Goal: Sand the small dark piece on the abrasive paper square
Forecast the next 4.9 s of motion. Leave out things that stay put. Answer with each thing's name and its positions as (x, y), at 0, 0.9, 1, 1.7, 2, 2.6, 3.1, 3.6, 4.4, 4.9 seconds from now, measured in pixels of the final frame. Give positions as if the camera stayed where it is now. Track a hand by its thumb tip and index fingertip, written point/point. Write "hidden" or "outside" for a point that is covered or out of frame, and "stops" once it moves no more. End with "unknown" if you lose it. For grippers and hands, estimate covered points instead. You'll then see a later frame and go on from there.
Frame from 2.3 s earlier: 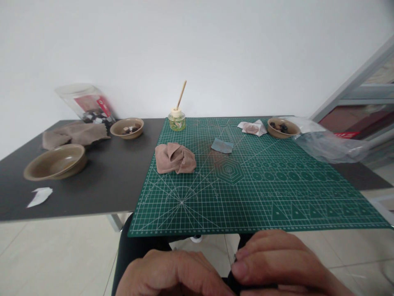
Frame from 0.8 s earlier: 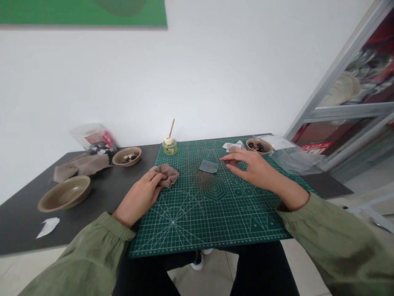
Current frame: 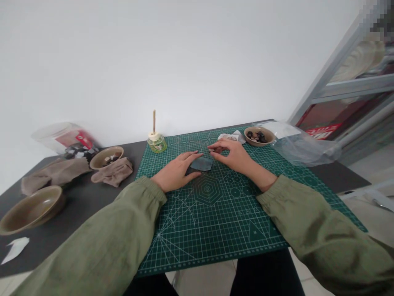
small dark piece: (217, 150) (205, 167) (202, 169) (200, 171) (200, 171) (199, 171) (199, 171) (198, 172) (200, 173) (198, 169)
abrasive paper square: (202, 164) (199, 175) (199, 175) (197, 172) stops
left hand: (201, 173)/(203, 160) (192, 189)/(199, 181) (191, 187)/(199, 180) (188, 184)/(200, 178) (189, 186)/(200, 176) (186, 183)/(194, 180) (187, 186)/(198, 179) (186, 183)/(198, 176) stops
right hand: (209, 152)/(206, 150) (203, 169)/(204, 166) (201, 172)/(201, 169) (200, 172)/(199, 170) stops

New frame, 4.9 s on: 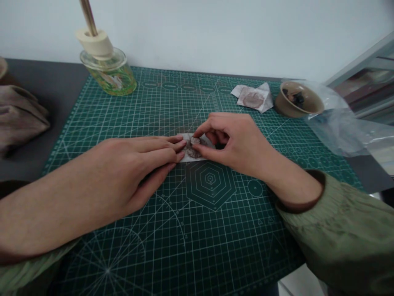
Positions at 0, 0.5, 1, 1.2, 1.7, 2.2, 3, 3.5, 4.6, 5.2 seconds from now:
small dark piece: (195, 142) (196, 151) (195, 141) (199, 149) (188, 146) (201, 148) (188, 148) (196, 147) (195, 166) (195, 167)
left hand: (173, 167)/(192, 159) (171, 168)/(191, 164) (170, 166)/(190, 162) (171, 165)/(192, 160) (173, 167)/(196, 162) (171, 167)/(191, 159) (172, 166)/(196, 160) (184, 163)/(191, 143) (186, 168)/(188, 160) (187, 173)/(194, 166)
right hand: (193, 149)/(194, 146) (192, 151)/(193, 146) (195, 148)/(195, 143) (191, 151)/(191, 146) (192, 150)/(192, 144) (191, 149)/(193, 144) (192, 152)/(193, 148) (193, 170)/(198, 145) (193, 185)/(196, 157) (195, 145)/(190, 139)

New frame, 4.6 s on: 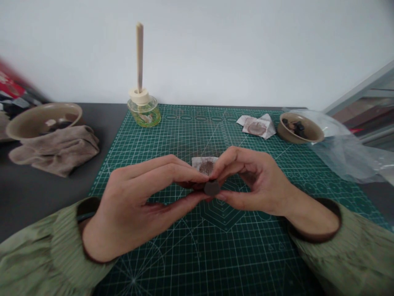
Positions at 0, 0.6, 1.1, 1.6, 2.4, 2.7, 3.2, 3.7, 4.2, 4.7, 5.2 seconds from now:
small dark piece: (212, 188) (212, 189) (209, 184) (210, 187) (212, 184) (209, 176) (208, 181) (210, 184) (204, 174) (188, 192) (184, 182)
left hand: (205, 189)/(208, 184) (205, 193)/(211, 188) (203, 189)/(209, 185) (205, 190)/(212, 185) (205, 187)/(213, 184) (204, 185)/(210, 173) (205, 185)/(212, 180) (205, 189)/(213, 184) (206, 181)/(208, 173) (187, 192)/(193, 198) (183, 186)/(189, 188)
right hand: (210, 204)/(212, 181) (212, 172)/(208, 166) (205, 194)/(204, 166) (202, 190)/(203, 167) (211, 173)/(204, 165) (207, 183)/(205, 158) (203, 193)/(202, 160) (206, 175)/(201, 163) (203, 186)/(207, 172) (224, 153)/(215, 154) (227, 155)/(214, 157)

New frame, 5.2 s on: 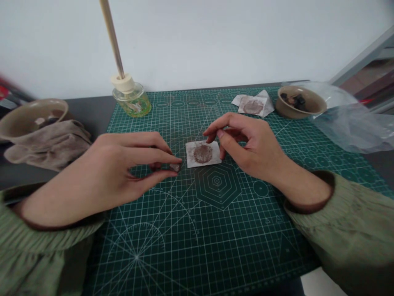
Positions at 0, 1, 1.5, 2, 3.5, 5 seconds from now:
small dark piece: (176, 166) (199, 165) (199, 168) (199, 170) (197, 158) (201, 174)
left hand: (174, 170)/(182, 172) (202, 181)/(196, 163) (209, 177)/(200, 163) (215, 197)/(196, 166) (206, 173)/(193, 156) (205, 188)/(199, 168)
right hand: (218, 135)/(205, 138) (196, 172)/(200, 157) (197, 176)/(202, 162) (198, 177)/(201, 166) (196, 164)/(200, 154) (208, 172)/(207, 157)

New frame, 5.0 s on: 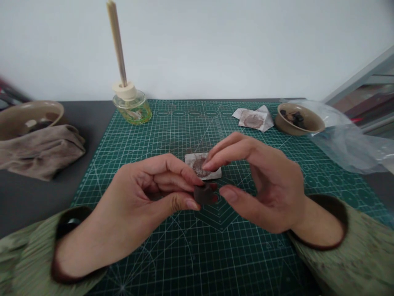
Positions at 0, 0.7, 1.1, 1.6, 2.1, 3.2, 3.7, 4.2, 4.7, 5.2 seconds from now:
small dark piece: (203, 195) (203, 209) (197, 197) (197, 196) (198, 200) (200, 205) (201, 200) (195, 198) (199, 198) (198, 203)
left hand: (206, 210)/(202, 191) (212, 213)/(213, 207) (211, 206)/(195, 185) (211, 213)/(197, 191) (207, 209)/(198, 188) (202, 202)/(198, 195) (208, 211)/(198, 195) (38, 154)/(44, 140) (15, 144)/(22, 139) (34, 160)/(33, 156)
right hand: (210, 194)/(211, 179) (197, 216)/(184, 158) (232, 227)/(183, 195) (252, 232)/(193, 208) (251, 223)/(197, 220) (201, 213)/(202, 194) (198, 210)/(201, 190) (195, 202)/(197, 192) (196, 196)/(197, 188) (200, 184)/(201, 183)

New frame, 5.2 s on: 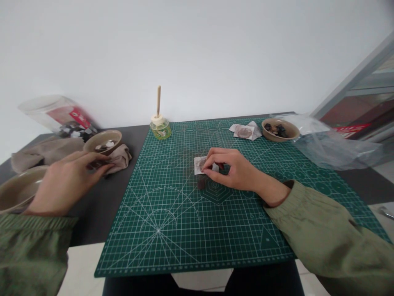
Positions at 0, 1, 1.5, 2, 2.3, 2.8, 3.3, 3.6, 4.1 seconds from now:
small dark piece: (202, 184) (171, 196) (36, 234) (56, 227) (118, 222) (242, 213) (209, 252) (188, 276) outside
small brown cloth: (114, 160) (114, 160) (114, 160) (119, 153) (127, 228) (260, 193) (235, 194) (171, 161) (102, 174)
left hand: (110, 161)/(107, 159) (158, 210)/(159, 178) (39, 240)/(62, 212) (55, 230)/(79, 206) (185, 213)/(180, 199) (257, 215)/(235, 191) (263, 230)/(232, 199) (190, 278)/(183, 257) outside/(83, 277)
right hand: (203, 172)/(203, 173) (171, 200)/(172, 191) (94, 189)/(102, 174) (134, 154)/(132, 152) (186, 208)/(167, 211) (297, 210)/(261, 209) (271, 199)/(240, 201) (184, 153)/(176, 157) (98, 175)/(101, 166)

